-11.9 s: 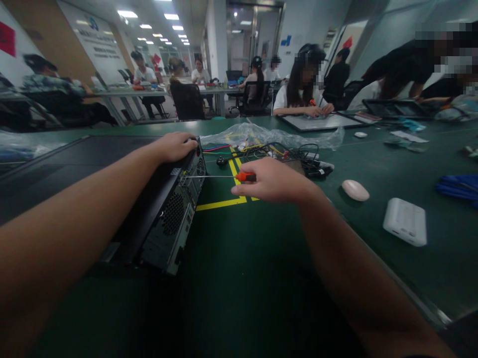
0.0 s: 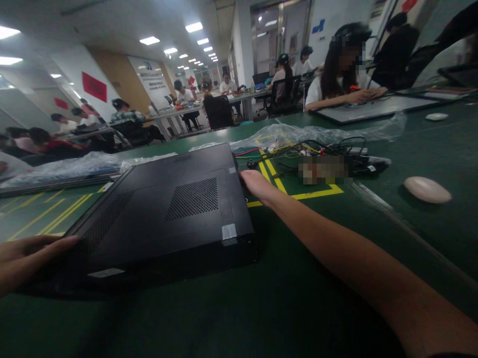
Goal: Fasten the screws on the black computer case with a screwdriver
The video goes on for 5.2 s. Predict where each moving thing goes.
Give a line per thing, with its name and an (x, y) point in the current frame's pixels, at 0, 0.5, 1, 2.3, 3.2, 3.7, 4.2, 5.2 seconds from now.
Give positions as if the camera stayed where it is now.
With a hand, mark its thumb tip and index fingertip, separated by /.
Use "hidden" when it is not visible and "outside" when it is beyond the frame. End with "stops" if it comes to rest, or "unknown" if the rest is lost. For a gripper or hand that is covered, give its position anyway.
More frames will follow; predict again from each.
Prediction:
orange and black screwdriver: hidden (279, 201) (274, 195) (214, 233) (250, 200) (257, 190) (251, 195) (246, 191)
black computer case: (161, 217) (162, 216) (173, 210) (150, 209) (149, 209) (149, 209) (144, 209) (145, 209)
right hand: (228, 176)/(230, 176) (273, 206)/(281, 196) (276, 200)/(277, 202) (187, 248)/(196, 240) (249, 205)/(249, 204) (258, 195)/(259, 191) (256, 201)/(252, 197) (250, 196)/(251, 196)

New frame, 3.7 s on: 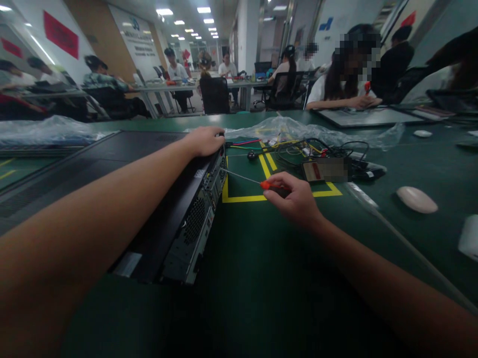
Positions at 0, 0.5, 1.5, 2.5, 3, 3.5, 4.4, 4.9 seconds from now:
orange and black screwdriver: (263, 185) (260, 190) (254, 185) (250, 193) stops
right hand: (264, 191)/(265, 185) (266, 198)/(262, 193) (259, 191)/(258, 191) (260, 200)/(258, 200) (260, 203)/(259, 191) (258, 204)/(259, 201) (252, 192)/(258, 202) (259, 199)/(259, 194)

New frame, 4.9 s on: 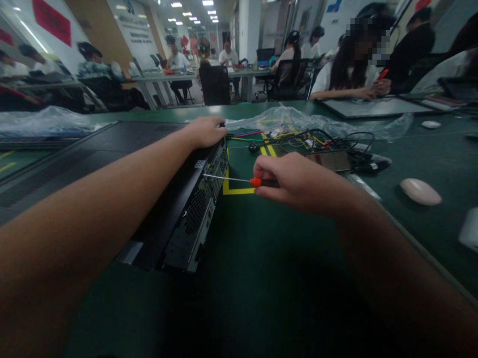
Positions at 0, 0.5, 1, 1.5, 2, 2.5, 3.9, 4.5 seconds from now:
right hand: (260, 190)/(261, 185) (260, 191)/(259, 187) (257, 188)/(259, 190) (260, 189)/(253, 174) (259, 192)/(258, 190) (259, 193)/(259, 194) (260, 193)/(260, 188) (259, 193)/(258, 190)

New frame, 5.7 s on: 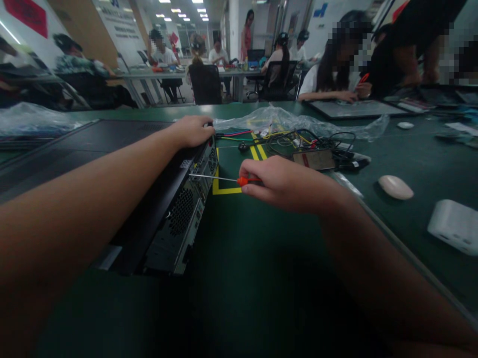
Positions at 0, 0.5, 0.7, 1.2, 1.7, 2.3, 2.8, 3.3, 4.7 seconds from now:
right hand: (246, 188)/(246, 187) (243, 188)/(245, 187) (242, 187)/(245, 190) (246, 193)/(247, 183) (245, 191)/(249, 190) (243, 185)/(244, 182) (247, 181)/(245, 176) (248, 182)/(247, 178) (249, 181)/(247, 172)

